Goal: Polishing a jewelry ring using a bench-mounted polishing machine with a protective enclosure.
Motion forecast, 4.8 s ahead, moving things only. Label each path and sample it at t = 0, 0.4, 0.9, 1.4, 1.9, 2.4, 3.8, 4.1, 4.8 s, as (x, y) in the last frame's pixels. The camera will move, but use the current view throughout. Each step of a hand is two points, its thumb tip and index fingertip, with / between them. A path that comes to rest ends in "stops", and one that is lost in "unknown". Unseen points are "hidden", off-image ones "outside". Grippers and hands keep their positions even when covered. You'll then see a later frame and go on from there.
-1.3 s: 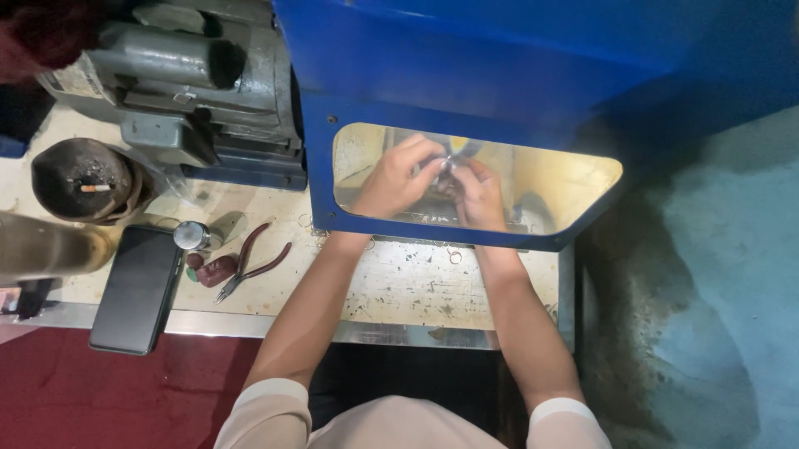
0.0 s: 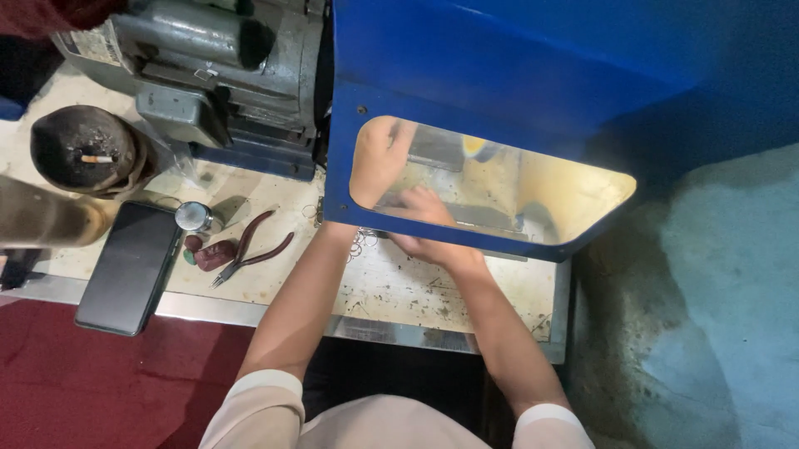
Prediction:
small silver ring: hidden hidden hidden hidden (443, 159) (454, 166) (466, 169) (464, 162) (461, 162)
short dark ring-holding stick: hidden (460, 182) (479, 166) (472, 175) (464, 174) (466, 175) (478, 182) (476, 176) (474, 176)
left hand: (407, 113)/(390, 151) (418, 176)/(421, 168) (426, 232)/(432, 216) (424, 233)/(420, 228) (448, 158)/(450, 147) (456, 164)/(460, 155) (461, 166)/(471, 163) (465, 160)/(470, 157) (458, 157)/(465, 159)
right hand: (384, 221)/(384, 221) (440, 189)/(455, 172) (470, 163)/(508, 132) (462, 184)/(474, 164) (451, 182)/(454, 168) (450, 173)/(456, 171) (463, 175)/(465, 178) (463, 166)/(463, 171) (459, 161)/(458, 171)

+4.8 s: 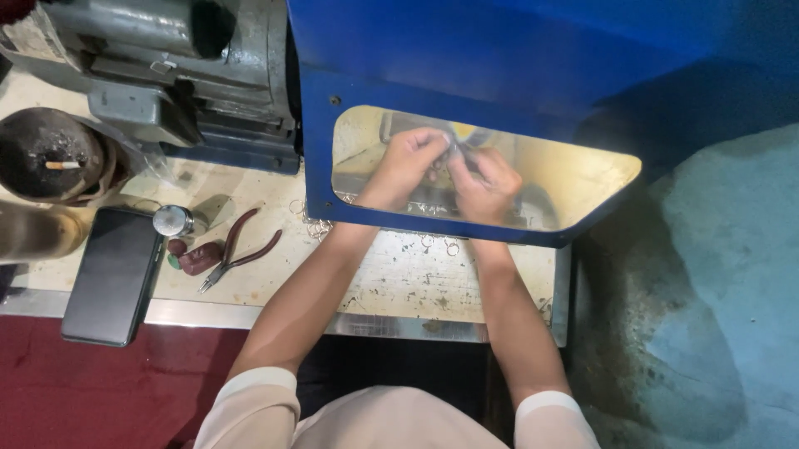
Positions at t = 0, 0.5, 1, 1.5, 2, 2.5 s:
small silver ring: (452, 145) (450, 141) (457, 153) (462, 156) (453, 143) (468, 152)
left hand: (449, 140)/(456, 141) (445, 141)/(451, 143) (447, 150)/(453, 144) (455, 157)/(458, 152) (451, 140)/(449, 134) (466, 154)/(474, 152)
right hand: (449, 144)/(448, 155) (448, 144)/(449, 156) (451, 159)/(455, 160) (458, 160)/(458, 160) (456, 145)/(452, 155) (465, 157)/(467, 154)

